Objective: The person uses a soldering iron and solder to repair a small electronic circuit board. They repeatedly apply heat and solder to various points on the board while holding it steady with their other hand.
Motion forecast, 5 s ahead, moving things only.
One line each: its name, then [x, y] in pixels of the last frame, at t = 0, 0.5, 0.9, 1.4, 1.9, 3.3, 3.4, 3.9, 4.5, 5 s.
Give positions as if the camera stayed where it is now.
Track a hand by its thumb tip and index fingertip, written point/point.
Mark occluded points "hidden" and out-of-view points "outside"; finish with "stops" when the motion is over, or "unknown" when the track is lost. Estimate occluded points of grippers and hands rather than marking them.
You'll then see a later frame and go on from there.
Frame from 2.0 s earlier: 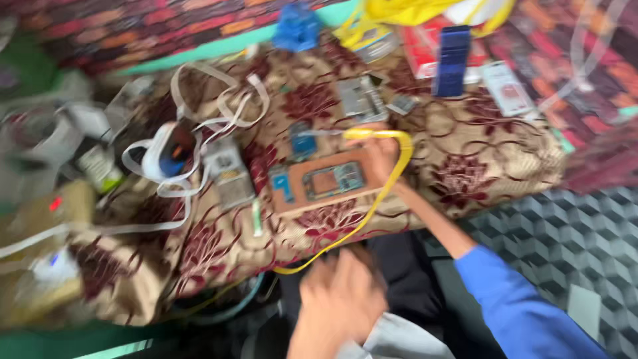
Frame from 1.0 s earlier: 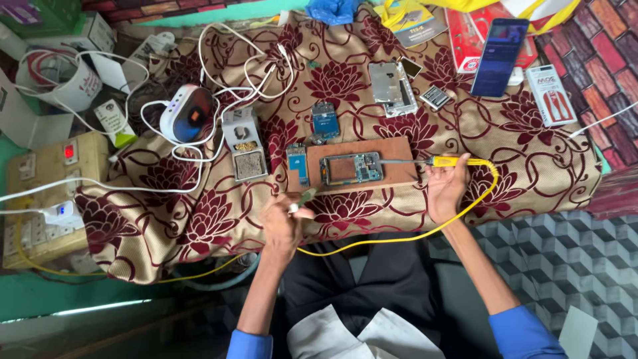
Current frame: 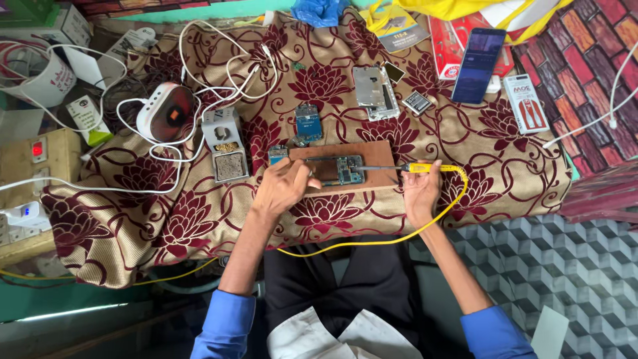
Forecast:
yellow soldering iron: [416, 168] [417, 167] [419, 165] [416, 168] [416, 166] [398, 165] [398, 168] [398, 170] [396, 173] [393, 171]
green screwdriver with white cap: [310, 172] [323, 162] [299, 177] [320, 195] [298, 183] [284, 181] [281, 179] [274, 168] [280, 168] [282, 171]
phone frame with circuit board: [335, 171] [336, 171] [328, 176] [324, 179] [324, 167] stops
left hand: [323, 179]/[304, 172] [326, 166]/[319, 159] [313, 178]/[305, 176] [314, 211]/[317, 204] [307, 176]/[295, 178] [291, 183]/[262, 165] [289, 181]/[259, 163] [279, 175]/[247, 157] [284, 177]/[255, 156] [283, 180]/[256, 159]
right hand: [443, 160]/[422, 161] [444, 164]/[423, 164] [444, 163]/[424, 162] [440, 164]/[422, 165] [441, 161]/[421, 163] [423, 163]/[407, 161] [424, 164]/[408, 163] [422, 166]/[409, 167] [424, 171]/[411, 170] [419, 168]/[405, 168]

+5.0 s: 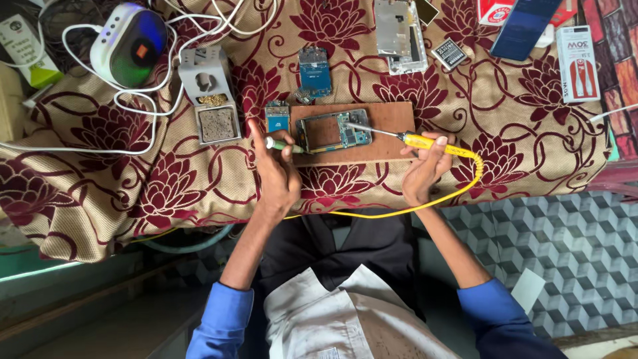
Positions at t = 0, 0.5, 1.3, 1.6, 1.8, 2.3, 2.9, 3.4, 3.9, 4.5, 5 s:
yellow soldering iron: [413, 141] [412, 146] [415, 147] [416, 146] [416, 147] [416, 148] [416, 151] [415, 150] [421, 150] [438, 141] [421, 137]
green screwdriver with white cap: [285, 147] [285, 151] [288, 153] [288, 154] [289, 154] [294, 159] [302, 173] [287, 158] [290, 159] [298, 168] [302, 174]
left hand: [284, 148]/[251, 124] [286, 151]/[253, 129] [290, 150]/[259, 137] [293, 151]/[259, 136] [293, 152]/[260, 137] [291, 160]/[275, 149] [298, 168]/[287, 163] [287, 159]/[271, 138] [286, 161]/[277, 145] [292, 171]/[278, 147] [296, 176]/[310, 165]
right hand: [446, 141]/[428, 137] [445, 144]/[427, 141] [451, 145]/[432, 143] [452, 145]/[431, 142] [451, 144]/[432, 143] [446, 141]/[431, 146] [446, 142]/[429, 147] [450, 145]/[429, 146] [459, 148]/[439, 146] [478, 135]/[455, 135] [457, 143]/[439, 135]

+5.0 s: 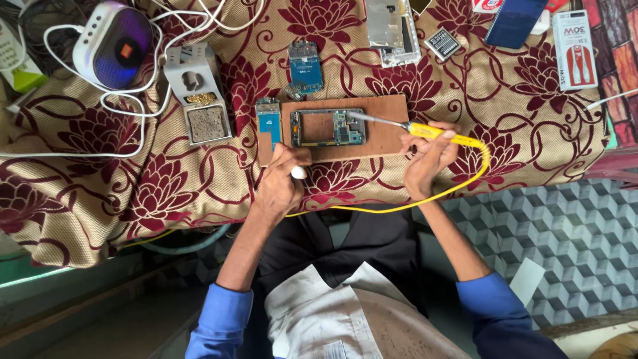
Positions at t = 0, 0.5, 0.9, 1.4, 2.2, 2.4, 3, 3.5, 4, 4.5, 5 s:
green screwdriver with white cap: [298, 171] [302, 177] [298, 173] [287, 170] [276, 162] [283, 170] [277, 167] [283, 167] [281, 169] stops
left hand: [292, 173]/[306, 161] [301, 174]/[310, 169] [295, 175]/[306, 167] [289, 173]/[294, 165] [277, 161]/[279, 153] [284, 163]/[285, 159] [278, 163]/[283, 157] [286, 164]/[286, 160] [284, 158]/[287, 159] [286, 161]/[286, 162] [283, 162]/[283, 164]

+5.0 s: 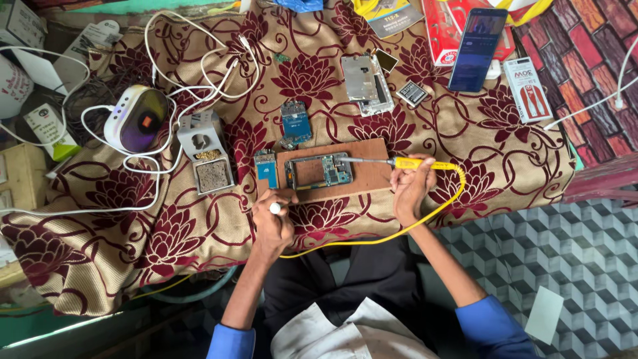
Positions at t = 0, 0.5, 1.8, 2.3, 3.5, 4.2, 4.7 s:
yellow soldering iron: [402, 163] [403, 158] [401, 163] [397, 166] [352, 126] [351, 129] [352, 131]
right hand: [432, 160]/[412, 157] [428, 157]/[407, 153] [421, 159]/[406, 159] [418, 158]/[405, 161] [364, 119]/[355, 122] [362, 123]/[354, 126] [362, 123]/[355, 128]

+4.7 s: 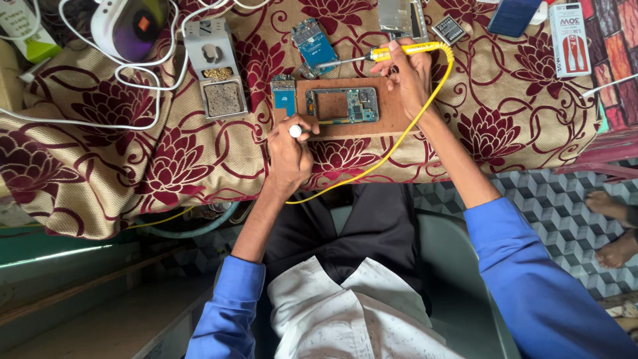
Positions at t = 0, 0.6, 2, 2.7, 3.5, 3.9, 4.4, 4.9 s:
yellow soldering iron: [379, 55] [428, 100] [428, 112] [426, 114] [425, 117] [425, 116] [431, 117] [431, 116]
right hand: [393, 44]/[382, 52] [455, 90]/[436, 94] [450, 106]/[435, 110] [445, 109]/[435, 114] [444, 108]/[435, 114] [443, 108]/[435, 115] [451, 108]/[441, 114] [450, 108]/[445, 114]

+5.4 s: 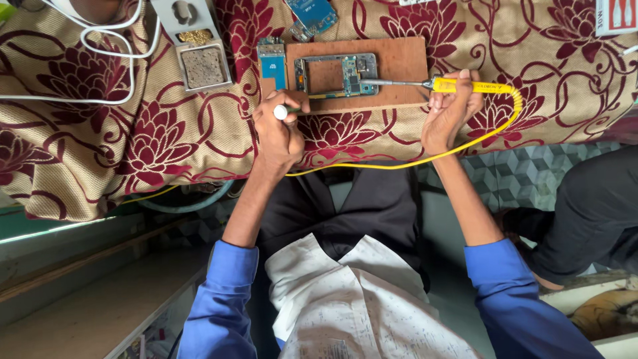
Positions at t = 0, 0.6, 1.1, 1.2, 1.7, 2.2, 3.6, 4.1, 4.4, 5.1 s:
yellow soldering iron: [441, 85] [440, 86] [440, 100] [439, 99] [455, 95] [439, 93] [451, 75] [444, 75] [445, 81] [443, 67]
left hand: [294, 107]/[292, 101] [294, 108]/[295, 104] [293, 109]/[293, 101] [292, 107]/[293, 101] [289, 104]/[291, 99] [292, 103]/[293, 100] [295, 106]/[298, 102] [295, 114]/[296, 104] [295, 119]/[297, 103] [296, 120]/[298, 103]
right hand: [467, 73]/[453, 82] [467, 73]/[455, 83] [460, 96]/[457, 88] [456, 97]/[452, 88] [491, 93]/[474, 88] [461, 87]/[452, 85] [499, 54]/[464, 73] [492, 58]/[459, 72] [493, 59]/[462, 75] [482, 36]/[462, 57]

